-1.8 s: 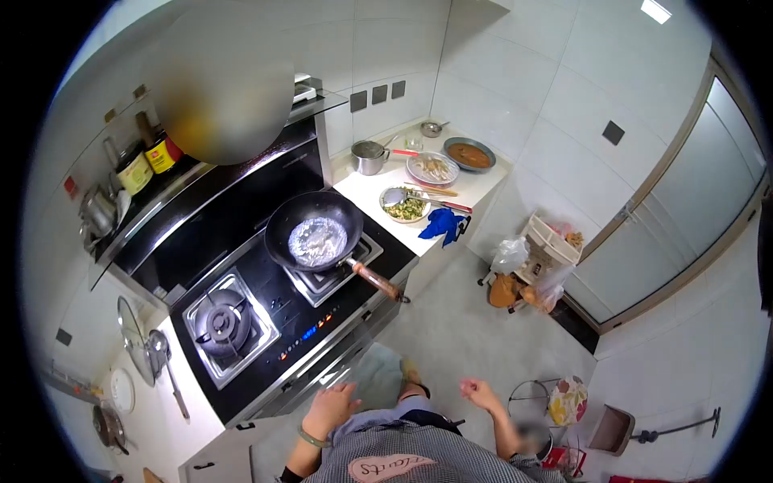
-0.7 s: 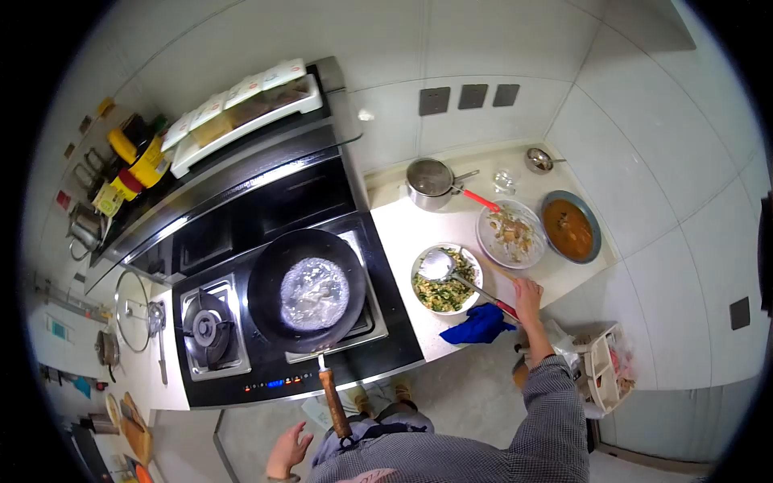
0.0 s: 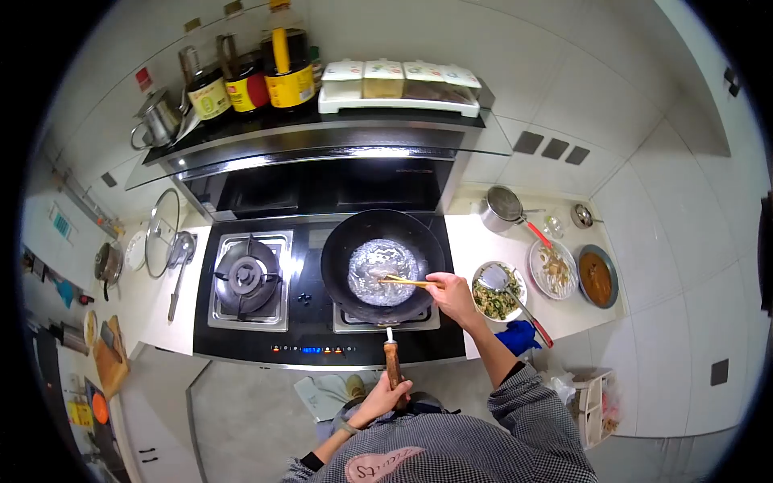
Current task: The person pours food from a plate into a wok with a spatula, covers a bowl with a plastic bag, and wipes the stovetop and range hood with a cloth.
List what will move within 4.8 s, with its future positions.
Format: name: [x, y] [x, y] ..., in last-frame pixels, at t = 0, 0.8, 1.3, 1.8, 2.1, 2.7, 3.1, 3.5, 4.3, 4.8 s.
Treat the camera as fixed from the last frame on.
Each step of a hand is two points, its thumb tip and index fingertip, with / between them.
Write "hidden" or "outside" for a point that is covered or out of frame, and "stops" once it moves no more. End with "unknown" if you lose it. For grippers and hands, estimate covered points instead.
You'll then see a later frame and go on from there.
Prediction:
wooden chopsticks: [408, 281] [397, 260] [406, 275] [395, 287] [399, 290] [421, 285] [428, 312] [495, 304] [570, 275] [572, 269]
left hand: [409, 381]/[400, 379] [405, 383]/[395, 381] [405, 384]/[395, 381] [405, 383]/[396, 382] [405, 384]/[394, 381] [402, 385]/[390, 379] [398, 387]/[390, 379] [386, 388]/[381, 380] [501, 345]/[498, 337] [514, 348]/[520, 330]
right hand: [428, 285]/[429, 278] [398, 255]/[397, 256] [405, 271]/[403, 271] [398, 288]/[398, 284] [401, 294]/[400, 291] [419, 287]/[420, 284] [430, 314]/[434, 311] [515, 305]/[508, 304] [563, 294]/[568, 278] [561, 314]/[567, 296]

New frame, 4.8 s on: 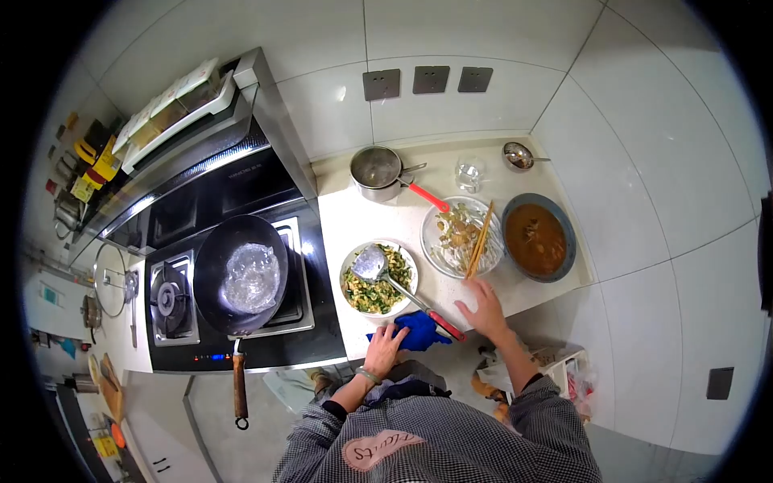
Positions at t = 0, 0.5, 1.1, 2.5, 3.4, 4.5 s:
metal spatula with red handle: [409, 295] [407, 287] [409, 278] [404, 244] [243, 282] [247, 298]
large blue-gray plate: [537, 238] [537, 238] [537, 238] [392, 297] [194, 316] [187, 300]
blue cloth: [417, 332] [404, 333] [429, 311] stops
left hand: [402, 349]/[405, 327] [395, 345]/[397, 321] [483, 329]/[479, 315] [345, 354]/[350, 335] [201, 367]/[199, 350] [173, 324]/[178, 319]
right hand: [458, 305]/[465, 281] [448, 327]/[453, 313] [460, 324]/[454, 314] [473, 366]/[455, 356] [268, 313]/[274, 313] [263, 303]/[264, 313]

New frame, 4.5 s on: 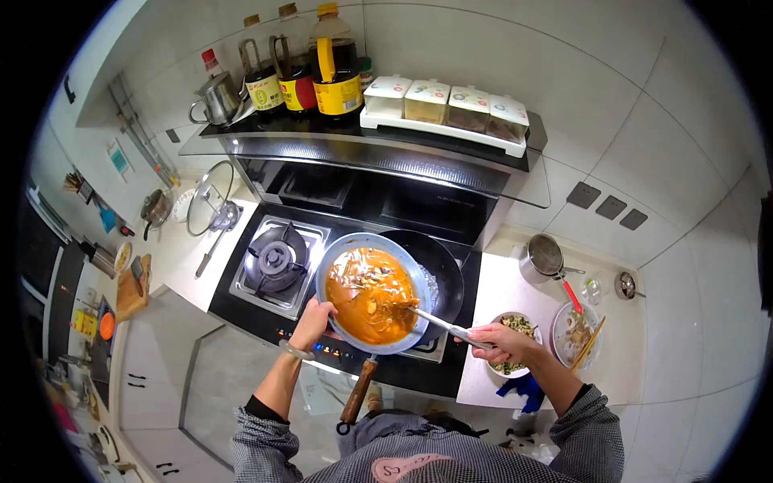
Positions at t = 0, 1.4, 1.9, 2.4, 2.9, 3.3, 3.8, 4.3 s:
metal spatula with red handle: [432, 320] [472, 331] [480, 328] [474, 329] [475, 324] [458, 300] [451, 303] [441, 322]
large blue-gray plate: [373, 293] [395, 275] [393, 276] [396, 270] [395, 259] [405, 265] [392, 257] [389, 262]
left hand: [334, 306]/[334, 301] [372, 248]/[370, 237] [370, 249]/[370, 231] [374, 253]/[377, 236] [375, 248]/[382, 219] [370, 252]/[379, 225] [342, 246]/[346, 222] [336, 255]/[343, 229]
right hand: [472, 336]/[462, 343] [491, 354]/[491, 362] [495, 358]/[494, 365] [486, 358]/[485, 365] [489, 359]/[484, 357] [471, 348]/[477, 324] [468, 354]/[475, 329] [465, 359]/[466, 338]

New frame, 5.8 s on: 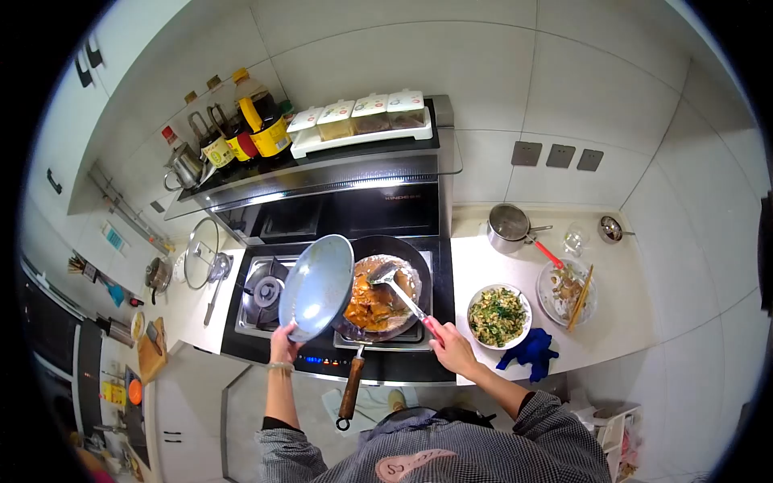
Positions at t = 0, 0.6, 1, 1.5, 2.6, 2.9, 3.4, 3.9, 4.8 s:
large blue-gray plate: [316, 287] [333, 295] [341, 291] [373, 315] [380, 298] [379, 311] [409, 322] [450, 313] [500, 300]
blue cloth: [530, 353] [532, 345] [516, 364] [427, 246] [495, 378] [471, 361] stops
white bowl of eggs and greens: [499, 316] [499, 316] [499, 316] [499, 316] [499, 316] [499, 316] [512, 324] [602, 359] [616, 321]
left hand: [292, 323]/[295, 319] [303, 330]/[312, 328] [310, 330]/[315, 331] [340, 342]/[345, 337] [354, 352]/[358, 343] [354, 366]/[355, 357] [382, 378]/[381, 369] [409, 359]/[407, 350] [488, 328]/[480, 326]
right hand: [432, 341]/[431, 318] [542, 351]/[551, 344] [517, 369]/[524, 364] [448, 265]/[444, 240] [511, 364]/[500, 363] [515, 338]/[516, 338] [530, 347]/[525, 349] [601, 388]/[596, 386] [618, 357]/[614, 359]

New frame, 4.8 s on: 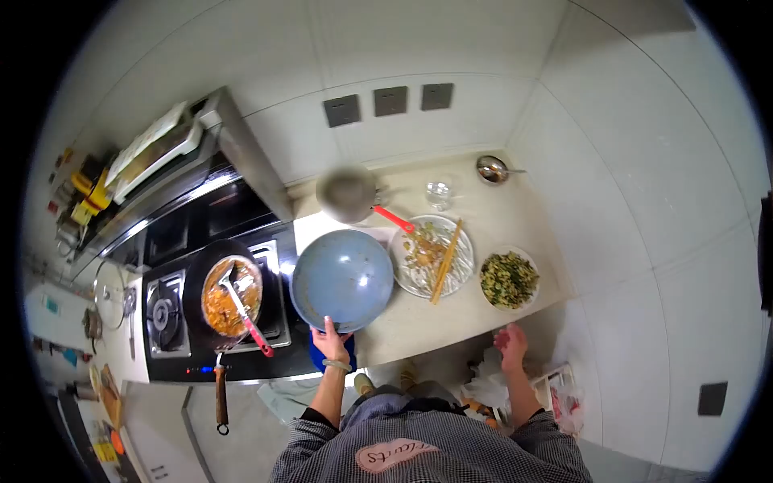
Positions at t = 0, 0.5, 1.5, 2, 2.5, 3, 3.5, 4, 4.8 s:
clear plastic bag: [487, 389] [487, 389] [485, 385] [484, 388] [479, 384] [463, 354] [455, 368] [453, 399] [486, 361]
left hand: [328, 317]/[324, 313] [343, 331]/[346, 329] [483, 417]/[480, 409] [486, 406]/[485, 395] [505, 384]/[508, 372] [444, 375]/[442, 355] [432, 385]/[432, 376] [453, 400]/[460, 350] [515, 335]/[511, 309]
right hand: [512, 325]/[508, 326] [476, 405]/[472, 407] [508, 402]/[505, 405] [503, 392]/[498, 394] [512, 387]/[486, 390] [505, 366]/[501, 357] [472, 393]/[478, 383] [446, 410]/[445, 382] [523, 343]/[523, 333]

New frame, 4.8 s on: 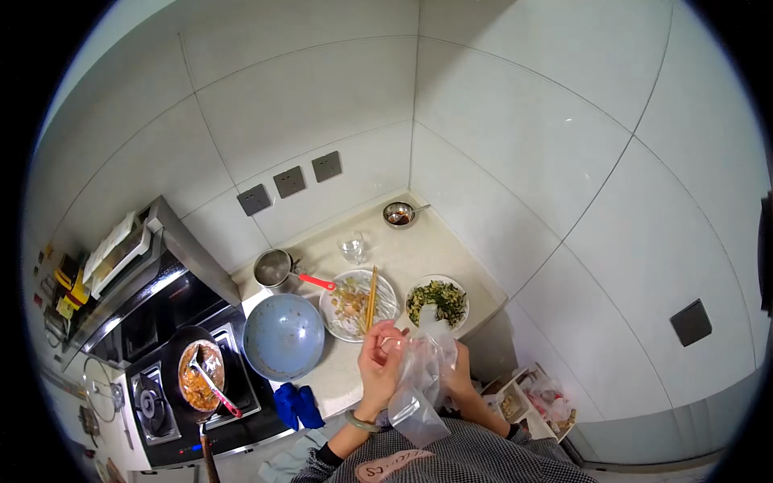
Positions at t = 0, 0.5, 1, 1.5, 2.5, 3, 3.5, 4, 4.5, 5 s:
clear plastic bag: [422, 380] [442, 364] [455, 346] [443, 309] [436, 295] [451, 304] [442, 311] [427, 308] [431, 306] [438, 311]
left hand: [403, 343]/[392, 322] [396, 333]/[405, 332] [426, 339]/[429, 340] [415, 311]/[413, 307] [397, 298]/[414, 300] [422, 275]/[438, 279] [407, 322]/[416, 320] [400, 326]/[402, 328] [415, 321]/[411, 324] [419, 325]/[411, 319]
right hand: [428, 350]/[425, 342] [473, 350]/[469, 359] [489, 313]/[483, 323] [467, 284]/[465, 284] [457, 260]/[451, 262] [448, 266]/[440, 279] [450, 277]/[449, 282] [424, 277]/[428, 279] [428, 274]/[429, 276] [450, 282]/[447, 286]

